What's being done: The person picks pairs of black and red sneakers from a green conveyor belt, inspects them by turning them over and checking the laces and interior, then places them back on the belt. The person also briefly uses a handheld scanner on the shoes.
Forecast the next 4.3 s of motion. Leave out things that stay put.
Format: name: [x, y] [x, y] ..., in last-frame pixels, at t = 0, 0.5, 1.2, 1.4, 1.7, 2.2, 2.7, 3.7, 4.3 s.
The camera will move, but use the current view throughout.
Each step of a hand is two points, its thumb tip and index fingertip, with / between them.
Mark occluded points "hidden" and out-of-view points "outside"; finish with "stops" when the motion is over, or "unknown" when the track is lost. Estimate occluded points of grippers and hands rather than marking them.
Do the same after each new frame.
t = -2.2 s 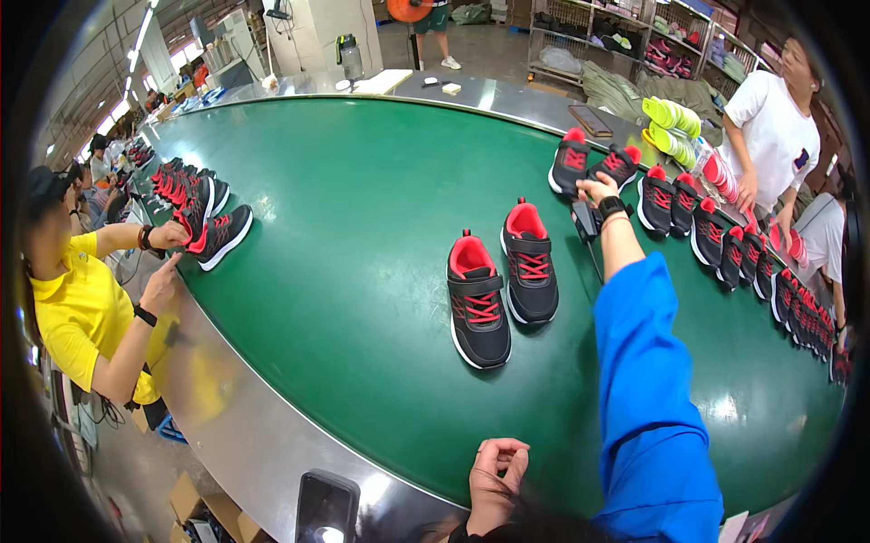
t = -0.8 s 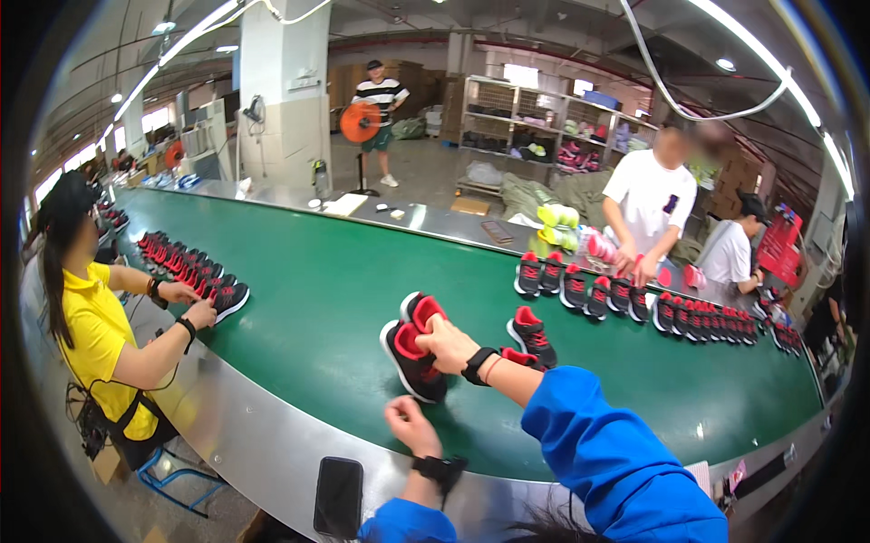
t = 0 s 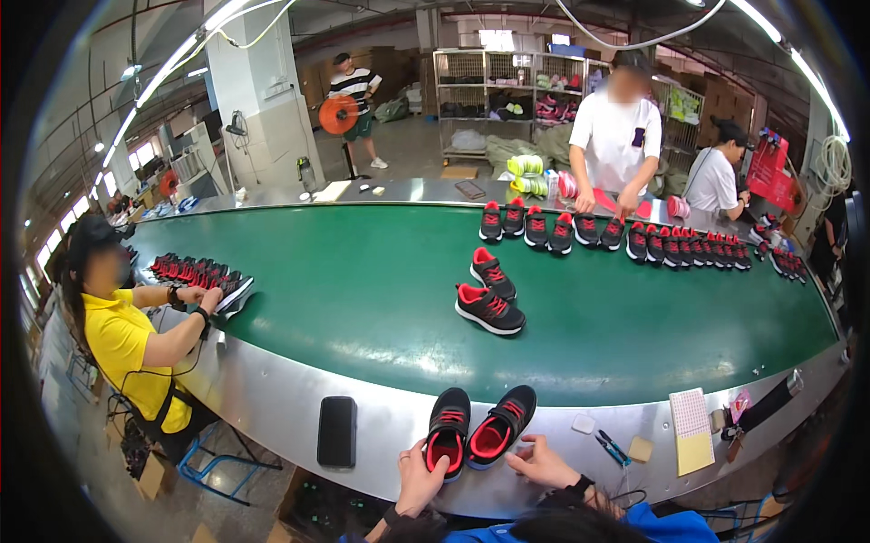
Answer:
black and red sneaker: [502, 426] [508, 418] [540, 428] [539, 429] [543, 423] [544, 433] [520, 442] [391, 331] [391, 331]
black and red sneaker: [447, 432] [455, 440] [479, 439] [471, 436] [468, 435] [477, 448] [477, 440] [360, 331] [360, 331]
black and red sneaker: [489, 311] [489, 311] [489, 311] [489, 311] [489, 311] [489, 311] [489, 311] [489, 311] [459, 307]
black and red sneaker: [492, 276] [492, 276] [492, 276] [492, 276] [492, 276] [492, 276] [492, 276] [492, 276] [472, 273]
left hand: [446, 461]/[420, 441] [449, 470]/[444, 451] [473, 479]/[470, 449] [465, 481]/[451, 447] [462, 481]/[450, 448] [479, 482]/[454, 451] [477, 475]/[462, 450] [478, 368]/[467, 358] [509, 390]/[510, 389]
right hand: [502, 459]/[525, 441] [522, 438]/[524, 426] [561, 454]/[547, 432] [560, 455]/[553, 423] [561, 452]/[566, 416] [552, 459]/[566, 423] [542, 469]/[538, 453] [492, 351]/[487, 329] [447, 302]/[455, 281]

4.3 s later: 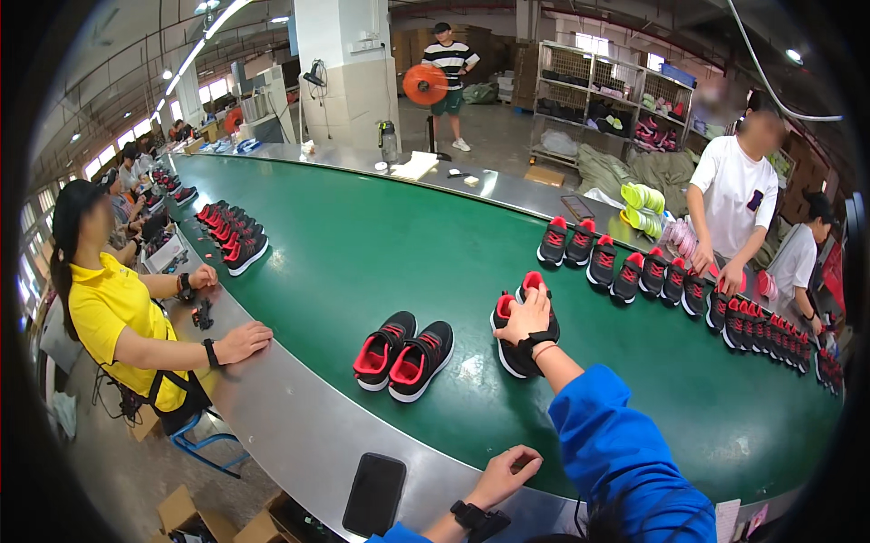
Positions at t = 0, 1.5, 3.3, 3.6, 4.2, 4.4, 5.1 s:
black and red sneaker: [511, 339] [580, 488] [570, 520] [562, 524] [567, 513] [525, 414] [465, 371]
black and red sneaker: [537, 304] [529, 509] [528, 523] [531, 523] [529, 500] [473, 397] [414, 347]
left hand: [537, 461]/[539, 457] [531, 539]/[499, 514] outside/[520, 540] outside outside [539, 501]/[527, 469] [603, 441]/[602, 443]
right hand: [499, 332]/[515, 308] [588, 513]/[601, 489] outside/[592, 528] outside/[589, 539] outside/[586, 539] outside/[583, 542] [638, 450]/[618, 433]

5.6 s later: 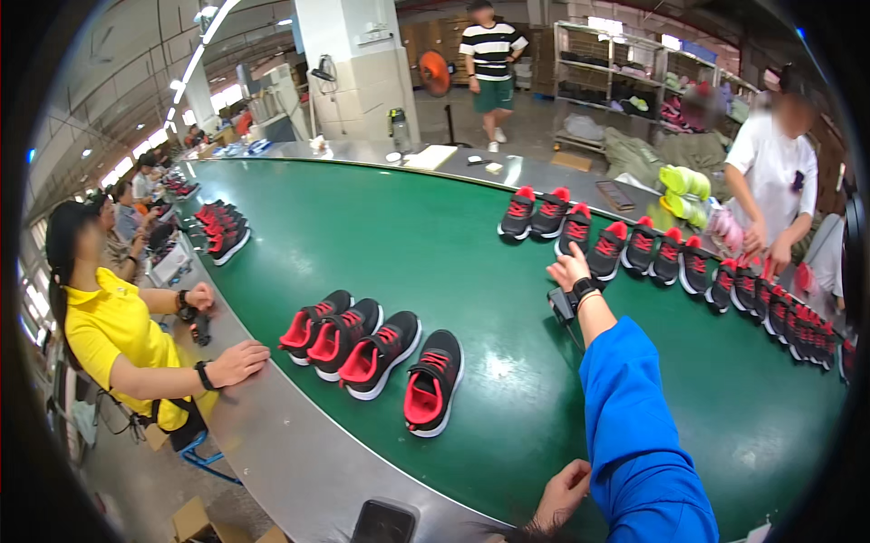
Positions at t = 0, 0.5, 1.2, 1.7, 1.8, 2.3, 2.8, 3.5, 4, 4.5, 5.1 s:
black and red sneaker: [574, 231] [590, 235] [568, 357] [627, 468] [628, 468] [617, 445] [630, 507] outside outside outside [587, 464]
black and red sneaker: [608, 251] [627, 243] [591, 310] [613, 428] [609, 432] [587, 421] [560, 532] outside outside outside [527, 456]
left hand: [594, 473]/[594, 473] [603, 462]/[600, 463] [587, 446]/[578, 443] [578, 440]/[567, 421] [589, 444]/[578, 427] [571, 441]/[552, 424] outside outside outside unknown
right hand: [558, 261]/[572, 243] [576, 258]/[597, 252] [629, 365]/[624, 347] [674, 419]/[680, 435] [668, 432]/[667, 465] [615, 467]/[616, 455] [657, 531]/[639, 533] outside outside outside outside

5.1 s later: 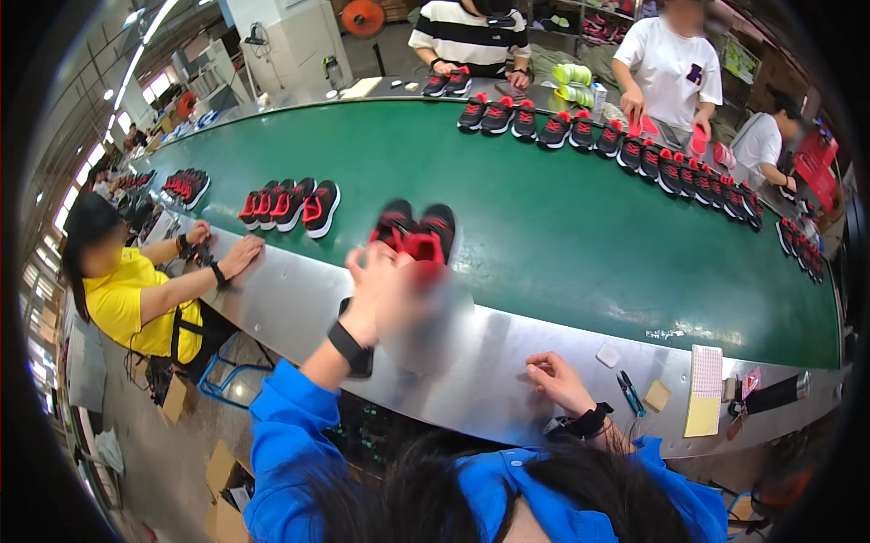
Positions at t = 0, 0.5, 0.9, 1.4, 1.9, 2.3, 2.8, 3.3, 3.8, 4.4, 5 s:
black and red sneaker: [432, 238] [381, 219] stops
black and red sneaker: [390, 231] [348, 212] stops
black and red sneaker: [525, 119] [525, 119] [525, 119] [525, 127] [539, 140] [550, 257] [548, 256] [565, 269] [589, 362] [593, 367] [583, 365]
black and red sneaker: [553, 130] [553, 130] [553, 130] [557, 132] [567, 136] [523, 227] [517, 238] [514, 269] [522, 357] [528, 381] [546, 361]
left hand: [428, 305]/[414, 268] [520, 267]/[518, 265] [510, 252]/[508, 254] [519, 263]/[518, 266] [519, 252]/[520, 256] [488, 236]/[472, 230] [517, 256]/[500, 239] [501, 288]/[510, 275] [504, 410]/[496, 358] [520, 417]/[497, 383] [531, 404]/[524, 375]
right hand: [529, 369]/[529, 364] [526, 278]/[523, 281] [532, 156]/[531, 149] [530, 144]/[541, 137] [546, 151]/[561, 148] [580, 220]/[576, 200] [554, 270]/[568, 267] [583, 287]/[568, 274] [605, 388]/[600, 352] [600, 399]/[620, 354] [612, 389]/[605, 370]

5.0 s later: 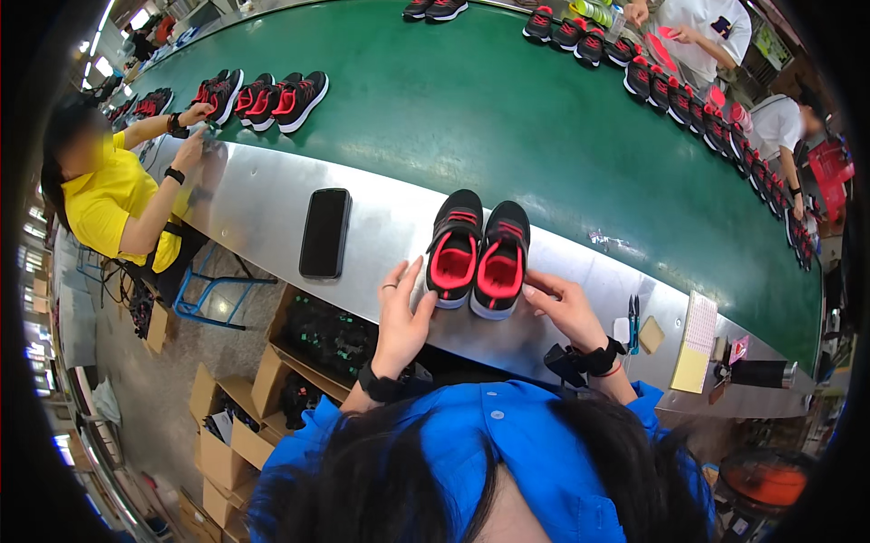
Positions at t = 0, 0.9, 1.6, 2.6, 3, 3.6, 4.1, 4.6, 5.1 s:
black and red sneaker: [500, 259] [365, 102] [360, 120] stops
black and red sneaker: [454, 247] [327, 87] [326, 105] stops
black and red sneaker: [538, 26] [538, 26] [538, 26] [548, 182] [546, 174] [585, 252] [601, 291] [593, 296] [567, 289]
black and red sneaker: [568, 34] [568, 34] [568, 34] [530, 144] [509, 156] [522, 252] [530, 288] [535, 292] [526, 273]
left hand: [426, 292]/[420, 257] [355, 145]/[340, 103] [521, 169]/[522, 173] [485, 136]/[470, 125] [483, 164]/[487, 155] [500, 298]/[521, 273] [518, 340]/[505, 298] [539, 339]/[507, 295] [527, 308]/[508, 281]
right hand: [526, 291]/[527, 269] [519, 294]/[520, 280] [549, 58]/[561, 52] [597, 183]/[600, 180] [532, 178]/[541, 179] [595, 288]/[578, 269] [602, 330]/[626, 288] [596, 330]/[618, 292] [604, 314]/[587, 295]

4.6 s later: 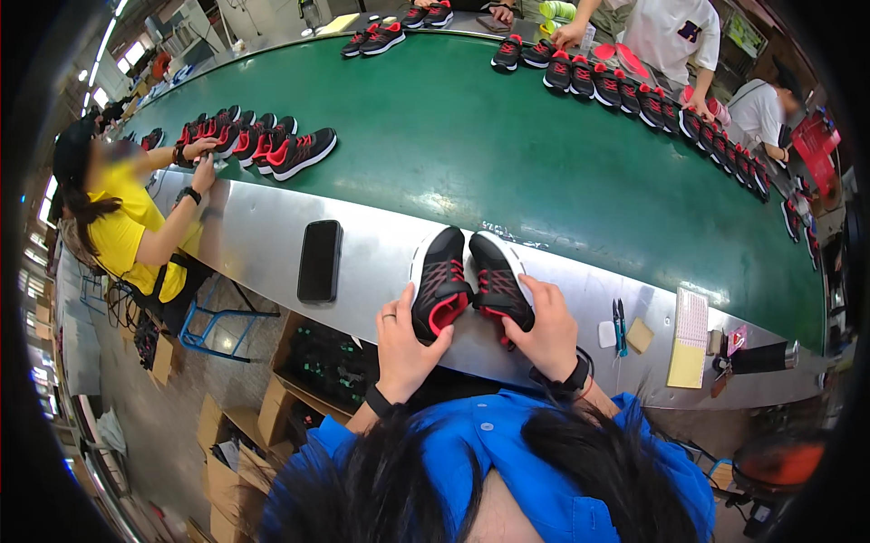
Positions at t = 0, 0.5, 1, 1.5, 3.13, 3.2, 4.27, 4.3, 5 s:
black and red sneaker: [500, 282] [478, 279] [474, 286] [433, 198] [368, 162] stops
black and red sneaker: [440, 282] [433, 266] [426, 273] [390, 172] [341, 147] stops
black and red sneaker: [507, 54] [507, 54] [507, 54] [507, 54] [507, 54] [507, 54] [482, 51] [482, 51] [549, 197]
black and red sneaker: [538, 53] [538, 53] [538, 53] [538, 53] [538, 53] [538, 53] [520, 51] [520, 51] [537, 143]
left hand: [445, 327]/[407, 284] [420, 293]/[412, 273] [475, 359]/[468, 325] [406, 253]/[395, 227] [454, 158]/[484, 160] [478, 165]/[500, 176] [527, 208]/[527, 208] [529, 208]/[528, 208] [501, 189]/[501, 197]
right hand: [507, 317]/[525, 274] [510, 299]/[502, 284] [496, 316]/[504, 291] [497, 310]/[502, 293] [444, 141]/[445, 149] [445, 133]/[442, 142] [480, 61]/[507, 54] [480, 60]/[506, 54] [589, 193]/[568, 175]

